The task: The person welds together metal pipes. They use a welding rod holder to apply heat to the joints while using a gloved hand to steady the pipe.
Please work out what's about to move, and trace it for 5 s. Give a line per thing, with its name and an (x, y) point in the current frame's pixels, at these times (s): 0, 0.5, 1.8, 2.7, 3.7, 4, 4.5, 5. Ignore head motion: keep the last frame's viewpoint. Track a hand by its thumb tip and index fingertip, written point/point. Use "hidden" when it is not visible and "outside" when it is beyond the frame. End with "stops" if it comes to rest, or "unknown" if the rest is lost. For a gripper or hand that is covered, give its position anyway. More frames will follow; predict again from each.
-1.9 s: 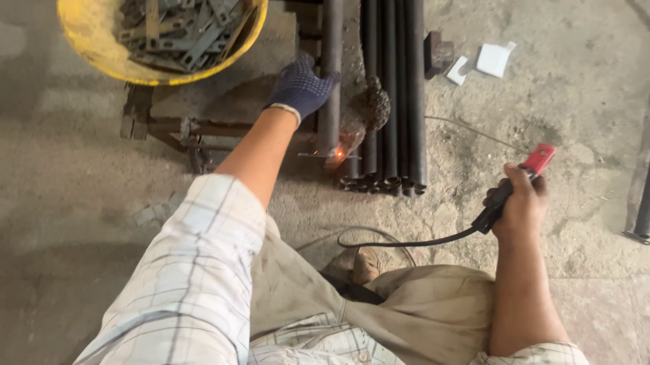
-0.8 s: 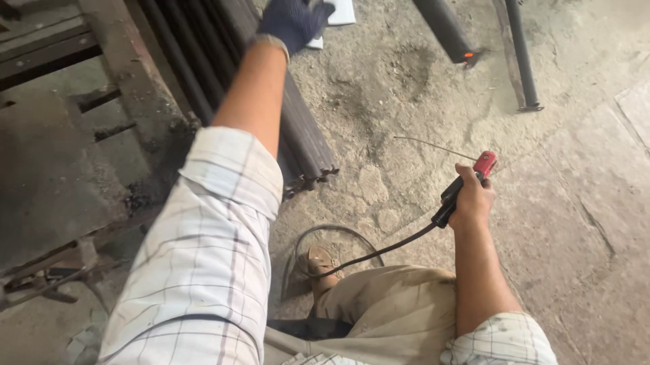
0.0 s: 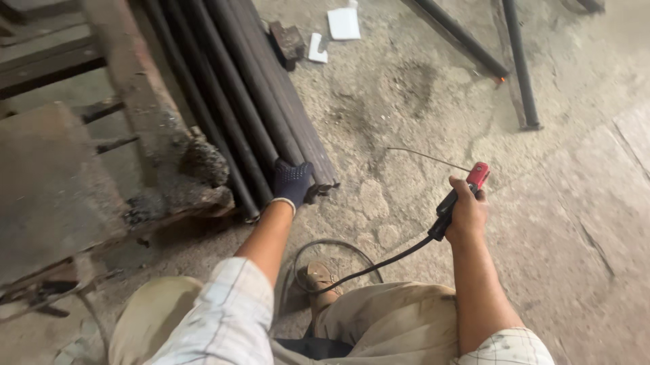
red and black welding rod holder: (460, 199) (455, 182) (436, 140) (433, 121) (430, 137) (432, 144) (409, 159) (382, 242)
dark metal pipe: (240, 83) (217, 108) (236, 174) (264, 216) (249, 307) stops
small flat metal plate: hidden hidden hidden hidden hidden (144, 189) (224, 202) (285, 211)
left hand: (310, 163)/(292, 160) (248, 233)/(205, 196) (291, 210)/(248, 192) (267, 194)/(247, 176) (123, 193)/(117, 188) (141, 205)/(136, 209) (252, 240)/(254, 240) (259, 226)/(258, 225)
right hand: (454, 179)/(460, 184) (445, 163)/(457, 167) (419, 130)/(430, 126) (415, 114)/(430, 106) (412, 133)/(427, 124) (410, 139)/(424, 127) (391, 168)/(404, 148) (366, 257)/(369, 227)

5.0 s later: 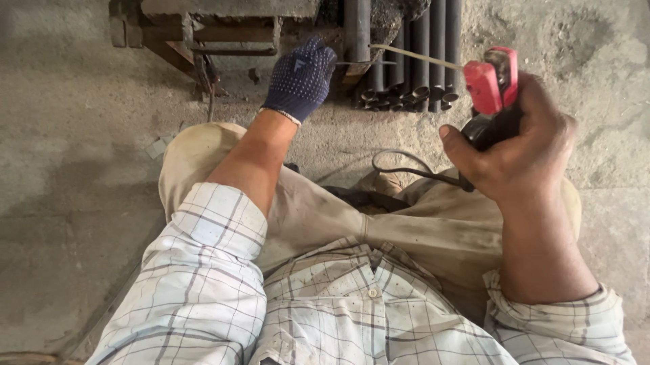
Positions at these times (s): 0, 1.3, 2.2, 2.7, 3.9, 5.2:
red and black welding rod holder: (490, 114) (476, 126) (474, 130) stops
small flat metal plate: (364, 63) (359, 63) (361, 63) (362, 63) (359, 63) (367, 95)
right hand: (456, 124)/(489, 89) (441, 141)/(471, 102) (439, 144)/(469, 99) (436, 144)/(465, 100) (428, 142)/(465, 97) (433, 139)/(470, 99)

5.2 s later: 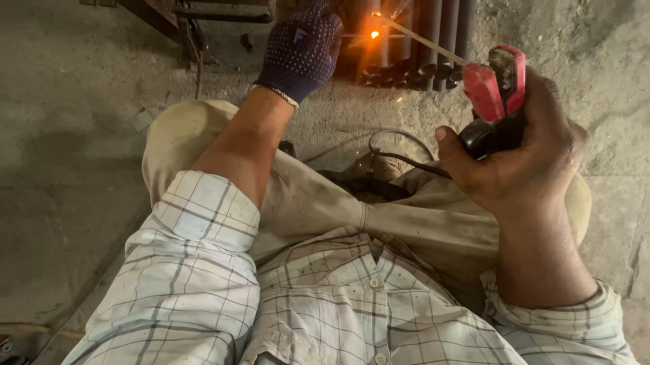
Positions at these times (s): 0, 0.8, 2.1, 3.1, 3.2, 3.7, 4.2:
red and black welding rod holder: (495, 120) (521, 91) (553, 60) (561, 67) (559, 68) (599, 71) (573, 77)
left hand: (338, 32)/(333, 30) outside (304, 2)/outside outside/(299, 4) outside/(299, 2) (306, 3)/outside (322, 5)/outside
right hand: (448, 124)/(497, 80) (466, 118)/(514, 35) (505, 86)/(531, 26) (513, 93)/(536, 36) (513, 94)/(537, 43) (545, 95)/(573, 68) (518, 98)/(557, 52)

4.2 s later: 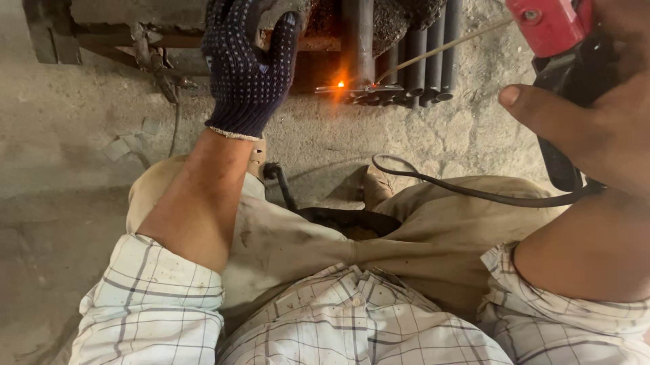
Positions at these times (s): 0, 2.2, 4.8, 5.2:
red and black welding rod holder: (564, 69) (578, 93) (499, 172) (604, 126)
right hand: (505, 95)/(544, 41) (513, 116)/(560, 94) (472, 161)/(508, 150) (632, 106)/(615, 114)

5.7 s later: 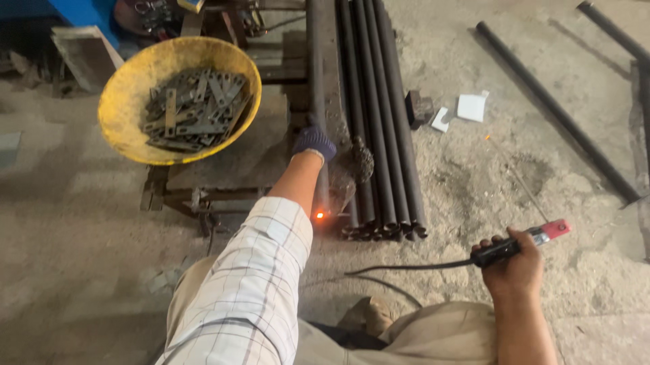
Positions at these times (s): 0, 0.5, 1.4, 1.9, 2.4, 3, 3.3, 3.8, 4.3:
red and black welding rod holder: (519, 243) (516, 250) (521, 282) (553, 319) (545, 307) (539, 286) (540, 284) (522, 267) (506, 244)
dark metal pipe: (319, 96) (320, 89) (318, 67) (526, 113) (612, 150) stops
dark metal pipe: hidden hidden hidden hidden (356, 119) (357, 126) (358, 119) (362, 104) (361, 119)
small flat metal plate: (327, 215) (323, 212) (314, 204) (535, 181) (623, 222) stops
left hand: (327, 145)/(308, 117) (324, 140)/(300, 107) (322, 119)/(295, 85) (513, 90)/(508, 76) (367, 197)/(345, 182) (370, 204)/(345, 189) (372, 202)/(359, 196) (382, 175)/(382, 167) (350, 225)/(337, 223)
right hand: (512, 232)/(508, 232) (508, 239)/(506, 240) (517, 269)/(512, 271) (550, 297)/(543, 303) (544, 293)/(540, 296) (538, 273)/(534, 278) (538, 271)/(532, 274) (516, 253)/(513, 256) (495, 233)/(493, 239)

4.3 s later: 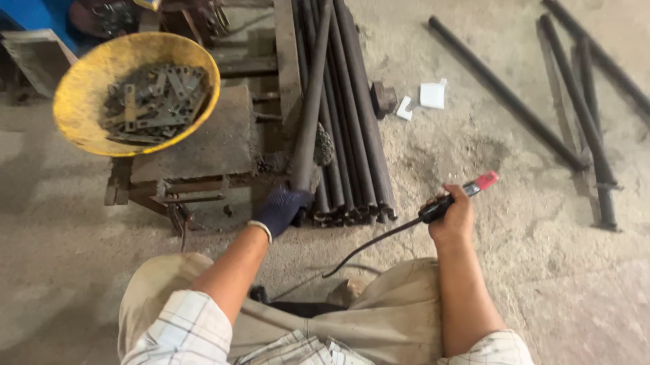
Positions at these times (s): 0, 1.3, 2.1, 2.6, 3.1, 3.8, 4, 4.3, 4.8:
red and black welding rod holder: (458, 197) (462, 176) (469, 167) stops
dark metal pipe: (313, 96) (293, 130) (288, 145) (289, 153) (292, 155) (291, 154) (289, 154) (284, 150) (284, 150)
left hand: (313, 195)/(304, 195) (299, 189)/(303, 182) (294, 165)/(299, 172) (293, 166)/(299, 169) (294, 167)/(302, 169) (296, 169)/(302, 177) (294, 167)/(301, 172) (304, 182)/(288, 163) (299, 178)/(292, 162)
right hand: (447, 187)/(447, 193) (448, 168)/(450, 171) (456, 160)/(459, 163) stops

